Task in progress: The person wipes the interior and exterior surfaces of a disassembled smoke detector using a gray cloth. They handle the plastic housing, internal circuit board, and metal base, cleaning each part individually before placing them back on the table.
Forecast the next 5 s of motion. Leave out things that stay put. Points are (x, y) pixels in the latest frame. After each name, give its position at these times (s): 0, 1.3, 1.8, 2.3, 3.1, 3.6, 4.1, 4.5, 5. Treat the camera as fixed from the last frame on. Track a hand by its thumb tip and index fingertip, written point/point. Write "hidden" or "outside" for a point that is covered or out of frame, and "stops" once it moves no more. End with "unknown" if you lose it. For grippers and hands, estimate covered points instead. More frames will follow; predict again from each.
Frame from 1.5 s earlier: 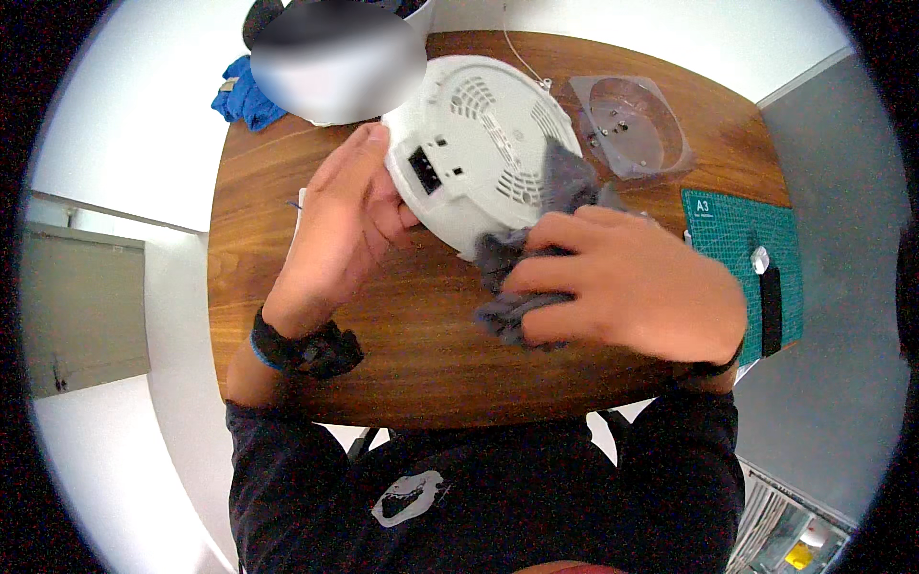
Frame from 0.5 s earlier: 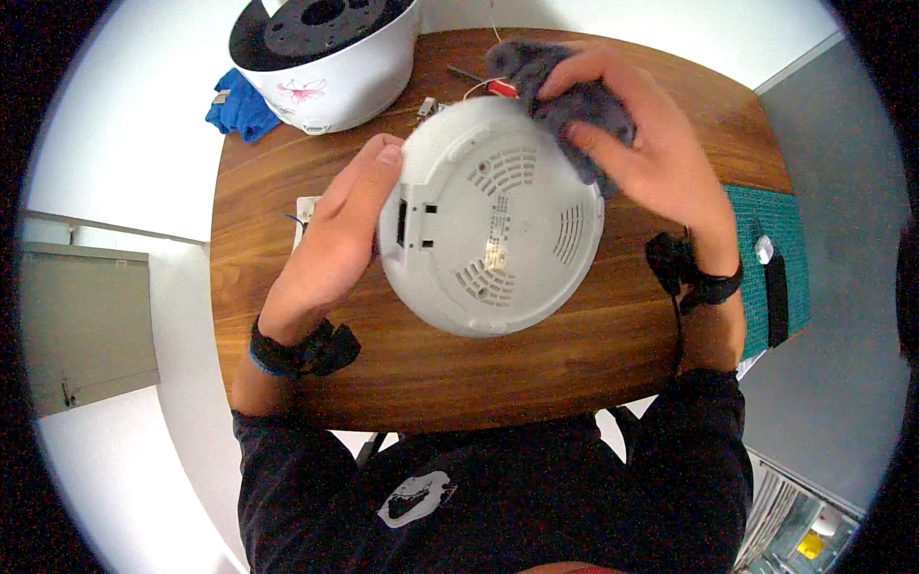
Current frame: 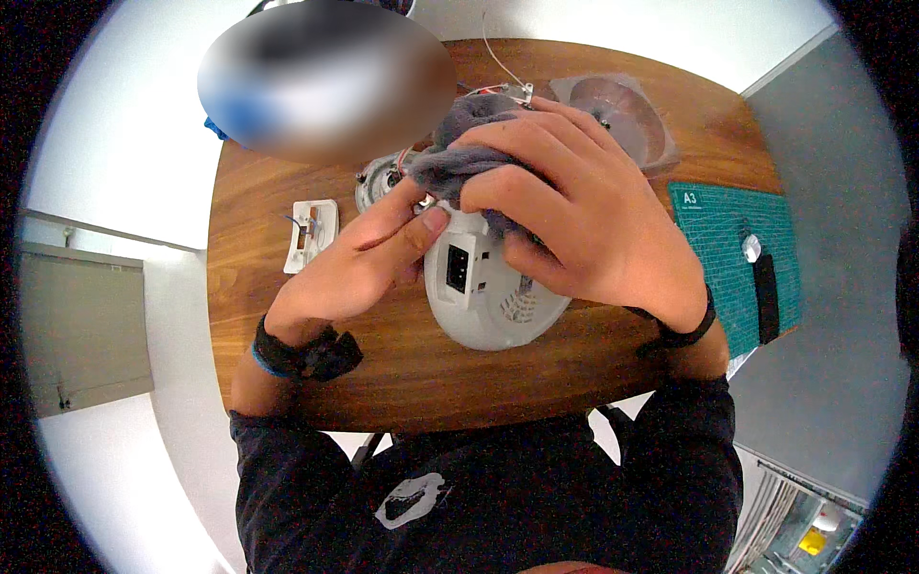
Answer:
round white vented plastic cover: (495, 251) (225, 224) (234, 187) (251, 188) stops
gray cloth: (474, 158) (550, 247) (546, 242) (537, 241) (530, 228) (555, 179) (479, 152) (459, 148) (453, 140)
white control panel with blue label and wire: (312, 235) (312, 235) (312, 235) (312, 235) (305, 255) (390, 155) (420, 80) (417, 64) (418, 79)
left hand: (420, 235)/(450, 191) (223, 312)/(218, 310) (237, 249)/(236, 224) (278, 229)/(267, 209) (317, 286)/(295, 233) (356, 143)/(412, 120) (412, 70)/(430, 57) (401, 76)/(422, 39) (394, 62)/(418, 46)
right hand: (498, 239)/(483, 220) (547, 238)/(523, 224) (544, 239)/(518, 222) (535, 235)/(506, 214) (532, 242)/(501, 219) (558, 161)/(539, 131) (457, 134)/(452, 87) (454, 137)/(442, 94) (453, 150)/(434, 108)

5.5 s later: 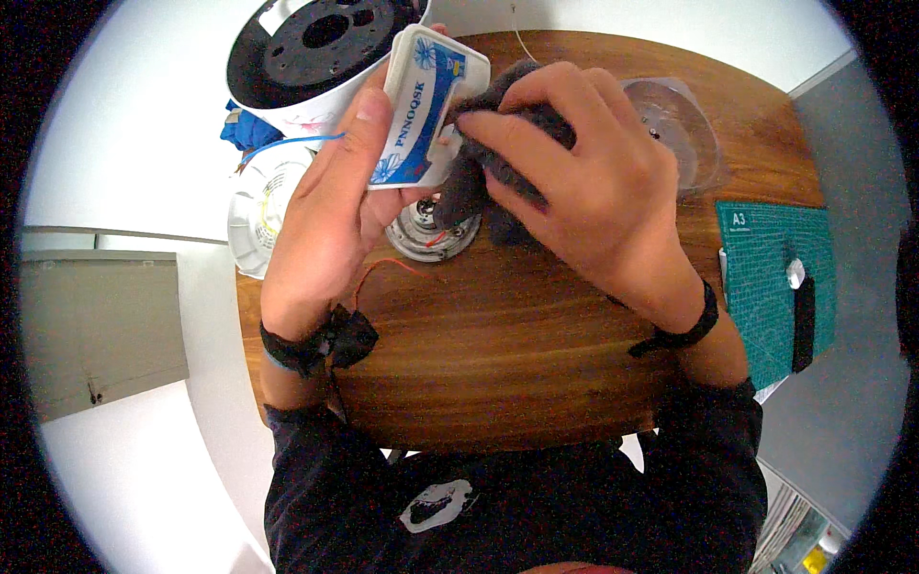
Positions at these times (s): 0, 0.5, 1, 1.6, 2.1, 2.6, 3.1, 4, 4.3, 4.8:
gray cloth: (503, 158) (494, 150) (533, 132) (548, 172) (542, 181) (550, 185) (548, 191) (549, 196) (542, 210) (530, 186)
white control panel with blue label and wire: (427, 109) (433, 116) (436, 147) (442, 153) (436, 149) (451, 159) (445, 165) (449, 167) (432, 151) (431, 167)
left hand: (425, 153)/(406, 53) (400, 115)/(434, 63) (471, 192)/(453, 63) (447, 207)/(452, 79) (444, 197)/(444, 64) (448, 214)/(459, 82) (443, 214)/(464, 85) (451, 221)/(469, 90) (442, 194)/(441, 69) (460, 221)/(446, 94)
right hand: (510, 171)/(478, 126) (509, 161)/(483, 115) (545, 126)/(502, 53) (533, 130)/(532, 94) (526, 158)/(522, 131) (532, 141)/(530, 115) (521, 153)/(527, 127) (528, 147)/(530, 120) (523, 170)/(519, 141) (517, 154)/(513, 126)

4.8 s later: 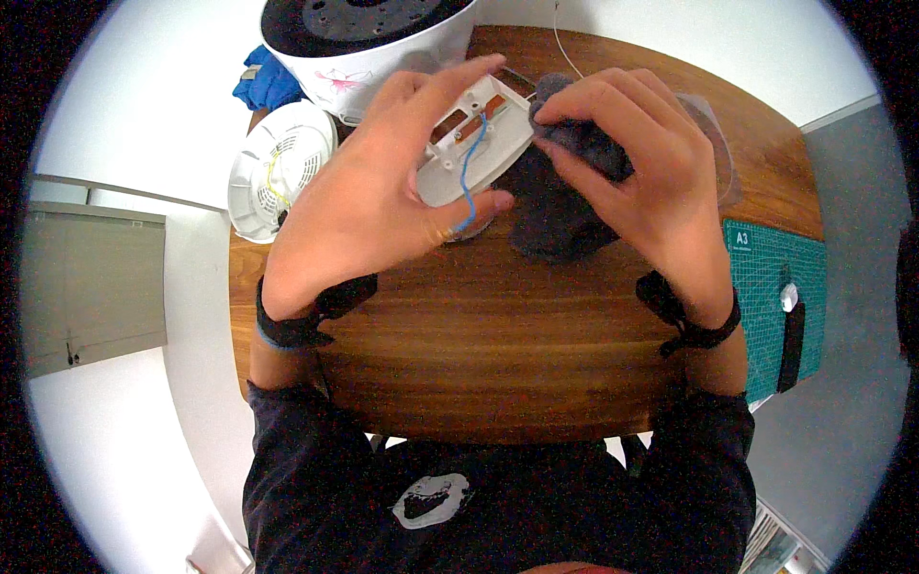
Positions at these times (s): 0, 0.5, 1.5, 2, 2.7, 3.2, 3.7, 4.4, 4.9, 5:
gray cloth: (569, 175) (580, 175) (580, 164) (578, 160) (562, 181) (556, 196) (553, 210) (549, 211) (560, 203) (562, 200)
white control panel with blue label and wire: (474, 141) (482, 154) (481, 161) (477, 159) (479, 140) (479, 123) (473, 107) (465, 87) (462, 83) (469, 93)
left hand: (492, 201)/(499, 71) (487, 190)/(528, 98) (495, 197)/(523, 115) (489, 195)/(519, 118) (488, 201)/(505, 94) (480, 199)/(490, 65) (465, 177)/(465, 49) (470, 147)/(451, 36) (462, 145)/(452, 35) (464, 149)/(462, 42)
right hand: (558, 143)/(563, 114) (571, 124)/(575, 99) (579, 127)/(564, 107) (574, 138)/(571, 125) (549, 163)/(544, 142) (542, 185)/(533, 159) (541, 179)/(537, 153) (533, 168)/(539, 151) (542, 150)/(558, 132) (546, 146)/(557, 126)

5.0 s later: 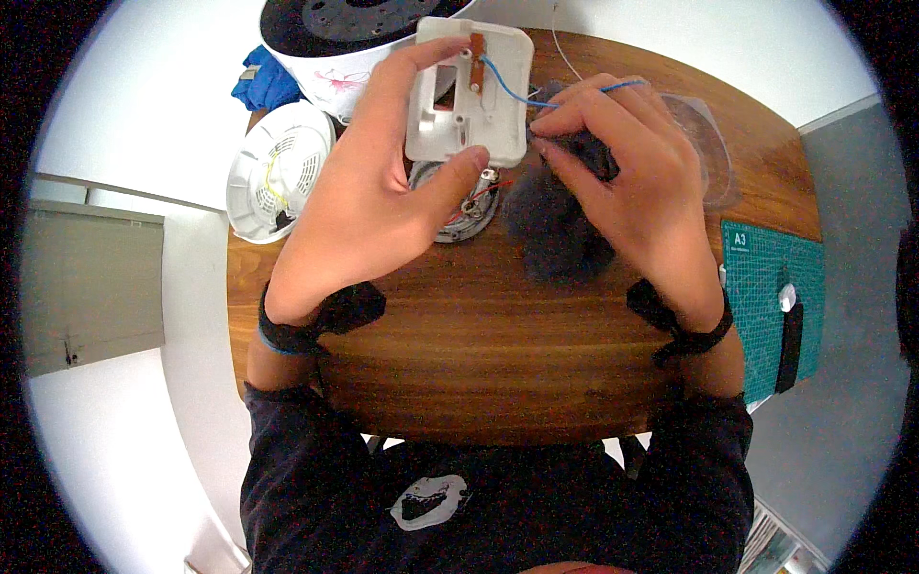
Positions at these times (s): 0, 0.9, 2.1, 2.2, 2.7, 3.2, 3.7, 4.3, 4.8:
gray cloth: (560, 201) (569, 166) (580, 181) (580, 186) (580, 197) (565, 211) (580, 139) (556, 141) (571, 144)
white control panel with blue label and wire: (468, 93) (461, 131) (471, 163) (471, 165) (474, 163) (477, 138) (485, 152) (494, 152) (487, 137)
left hand: (462, 149)/(461, 42) (430, 148)/(463, 89) (439, 171)/(482, 132) (433, 180)/(480, 135) (435, 183)/(484, 134) (451, 158)/(481, 95) (477, 173)/(480, 98) (504, 224)/(495, 82) (512, 244)/(494, 58)
right hand: (544, 146)/(556, 127) (565, 126)/(560, 100) (562, 159)/(561, 142) (557, 166)/(562, 144) (552, 173)/(564, 149) (539, 175)/(551, 148) (568, 113)/(576, 55) (565, 138)/(538, 59) (587, 134)/(554, 72)

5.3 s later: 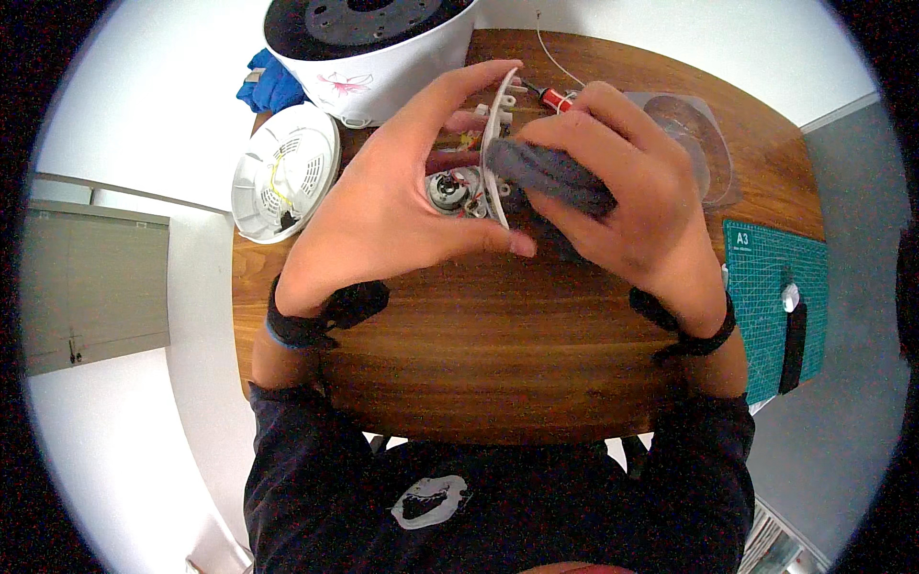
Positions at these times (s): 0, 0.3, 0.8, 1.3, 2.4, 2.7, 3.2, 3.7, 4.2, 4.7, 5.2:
gray cloth: (557, 184) (557, 194) (570, 174) (555, 197) (582, 164) (568, 165) (574, 188) (564, 261) (567, 269) (567, 269) (622, 254)
white control panel with blue label and wire: (500, 146) (502, 156) (505, 168) (482, 123) (510, 163) (504, 149) (504, 140) (444, 91) (518, 152) (540, 245) (533, 250)
left hand: (517, 256)/(510, 69) (517, 265)/(521, 73) (517, 275)/(526, 84) (516, 227)/(475, 35) (529, 275)/(511, 63) (529, 254)/(497, 59) (531, 245)/(494, 49) (515, 156)/outside (479, 197)/(515, 79) (467, 239)/(499, 219) (491, 270)/(517, 261)
right hand: (546, 182)/(531, 136) (540, 181)/(535, 145) (560, 155)/(550, 110) (535, 204)/(518, 152) (563, 144)/(560, 79) (561, 178)/(541, 111) (556, 174)/(550, 108) (565, 295)/(551, 246) (542, 194)/(529, 142) (579, 275)/(573, 231) (655, 288)/(620, 230)

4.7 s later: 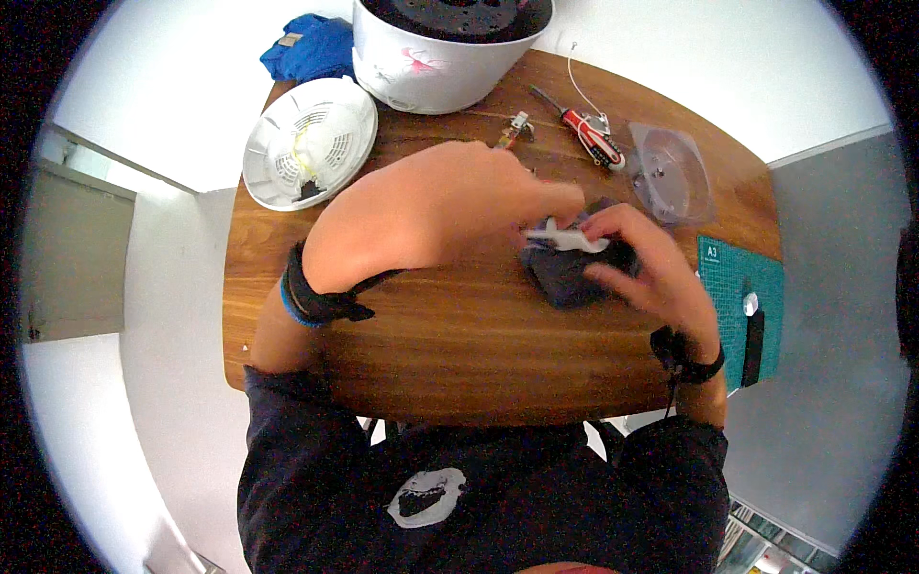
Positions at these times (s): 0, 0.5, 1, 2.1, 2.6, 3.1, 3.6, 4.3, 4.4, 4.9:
gray cloth: (579, 264) (617, 256) (627, 271) (597, 127) (575, 169) (596, 206) stops
left hand: (516, 223)/(545, 209) (516, 258)/(539, 252) (527, 213)/(539, 189) (478, 161)/(494, 128) (516, 183)/(509, 139) (531, 174)/(530, 123) (538, 170)/(534, 123) stops
right hand: (592, 267)/(592, 229) (641, 288)/(619, 236) (639, 306)/(632, 261) (604, 100)/(605, 50) (577, 119)/(584, 114) (555, 144)/(558, 130) (548, 138)/(562, 130) (541, 134)/(557, 125) (538, 136)/(558, 128) (535, 140)/(562, 136)

